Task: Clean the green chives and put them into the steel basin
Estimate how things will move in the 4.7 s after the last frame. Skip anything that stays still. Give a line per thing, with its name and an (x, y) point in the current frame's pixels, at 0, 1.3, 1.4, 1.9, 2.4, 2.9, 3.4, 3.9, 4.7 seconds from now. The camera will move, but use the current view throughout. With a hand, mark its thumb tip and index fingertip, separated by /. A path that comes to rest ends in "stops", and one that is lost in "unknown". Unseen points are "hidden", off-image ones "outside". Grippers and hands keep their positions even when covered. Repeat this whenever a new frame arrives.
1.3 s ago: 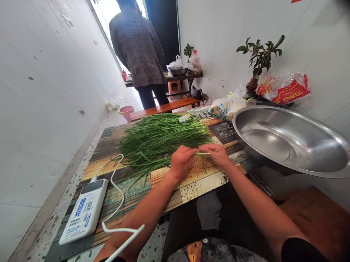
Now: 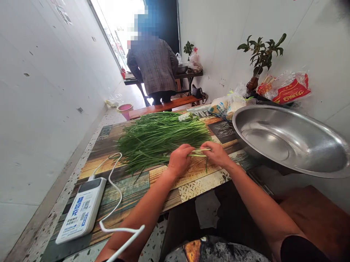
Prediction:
left hand: (190, 153)/(196, 150) (195, 154)/(198, 151) (194, 155)/(199, 152) (189, 151)/(192, 151) (189, 147)/(189, 146) (194, 150)/(197, 145) (188, 150)/(193, 148) (194, 150)/(196, 146) (196, 155)/(201, 151)
right hand: (201, 148)/(201, 150) (204, 152)/(202, 152) (202, 154)/(199, 152) (213, 133)/(216, 144) (201, 126)/(198, 127) (201, 150)/(199, 150) (214, 142)/(214, 145) (200, 145)/(200, 148) (200, 153)/(199, 154)

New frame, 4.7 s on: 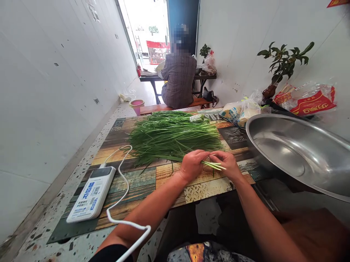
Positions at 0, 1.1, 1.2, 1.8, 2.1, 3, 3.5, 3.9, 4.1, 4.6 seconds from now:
small bunch of green chives: (179, 159) (178, 157) (178, 157) (177, 155) (177, 155) (179, 156) (180, 155) (176, 151) (173, 150) (180, 153)
left hand: (204, 157)/(211, 155) (203, 156)/(206, 155) (201, 155)/(205, 154) (200, 150)/(203, 150) (199, 149)/(202, 149) (203, 152)/(205, 150) (202, 152)/(204, 151) (196, 146)/(198, 145) (190, 141)/(189, 138) (205, 154)/(207, 153)
right hand: (209, 156)/(208, 157) (212, 148)/(211, 151) (217, 142)/(216, 148) (213, 131)/(212, 128) (211, 131)/(210, 129) (214, 146)/(213, 147) (220, 148)/(214, 142) (224, 143)/(223, 153) (204, 158)/(207, 158) (213, 153)/(214, 153)

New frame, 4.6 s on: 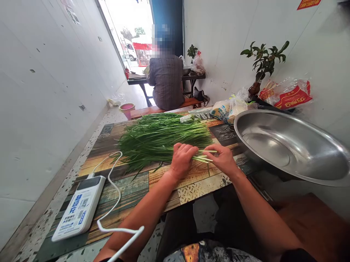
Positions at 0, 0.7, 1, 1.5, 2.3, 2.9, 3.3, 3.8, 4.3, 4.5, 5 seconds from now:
left hand: (196, 153)/(199, 152) (195, 152)/(196, 150) (197, 153)/(197, 152) (197, 152)/(197, 152) (192, 150)/(193, 149) (194, 151)/(194, 149) (190, 149)/(193, 144) (199, 155)/(200, 154) stops
right hand: (203, 152)/(204, 152) (217, 142)/(223, 154) (203, 153)/(201, 149) (210, 143)/(208, 146) (211, 142)/(211, 138) (202, 135)/(200, 135) (206, 134)/(205, 136) (202, 154)/(199, 153) (206, 152)/(205, 155) (211, 145)/(206, 149) (205, 153)/(203, 152)

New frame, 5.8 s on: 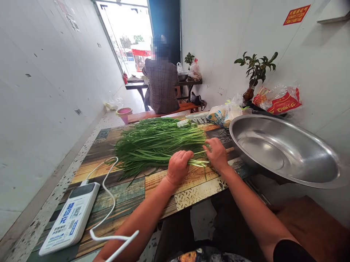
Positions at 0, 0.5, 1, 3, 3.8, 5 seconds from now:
left hand: (190, 157)/(192, 157) (190, 154)/(192, 146) (193, 160)/(196, 158) (192, 162)/(196, 158) (190, 158)/(191, 156) (193, 157)/(195, 157)
right hand: (205, 145)/(203, 142) (203, 153)/(204, 154) (199, 156)/(198, 158) (210, 144)/(211, 144) (212, 144)/(206, 137) (203, 148)/(210, 159)

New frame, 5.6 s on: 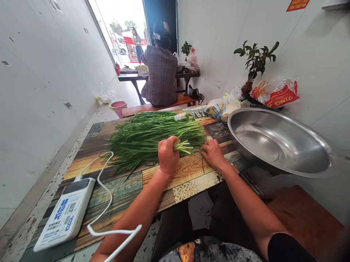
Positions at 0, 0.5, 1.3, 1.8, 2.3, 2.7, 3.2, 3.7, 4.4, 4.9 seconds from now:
small bunch of green chives: (159, 149) (166, 153) (166, 156) (165, 155) (164, 154) (165, 155) (164, 154) (163, 154) (166, 154) (166, 155)
left hand: (175, 143)/(177, 140) (187, 154)/(193, 149) (192, 155)/(193, 152) (188, 152)/(192, 152) (190, 153)/(191, 152) (191, 152)/(191, 152) (189, 153)/(192, 152) (184, 152)/(190, 150) (188, 155)/(192, 152) (193, 156)/(196, 151)
right hand: (202, 150)/(201, 151) (200, 149)/(199, 147) (196, 152)/(194, 153) (211, 143)/(208, 143) (208, 143)/(205, 141) (196, 151)/(195, 152) (205, 140)/(205, 146) (195, 162)/(193, 161) (213, 140)/(210, 145) (198, 152)/(197, 153)

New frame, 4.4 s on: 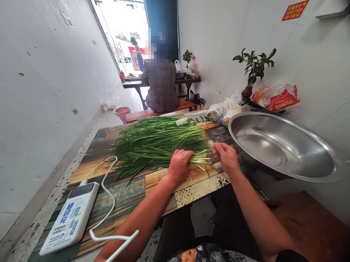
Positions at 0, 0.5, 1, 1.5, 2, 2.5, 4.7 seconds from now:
left hand: (189, 159)/(194, 156) (194, 161)/(197, 155) (185, 157)/(190, 154) (185, 157)/(191, 155) (185, 158)/(192, 155) (187, 158)/(193, 156) (181, 153)/(187, 149)
right hand: (213, 144)/(211, 150) (200, 157)/(198, 158) (210, 147)/(211, 152) (203, 153)/(200, 153) (211, 151)/(208, 151) (203, 158)/(198, 158) (193, 153)/(191, 155)

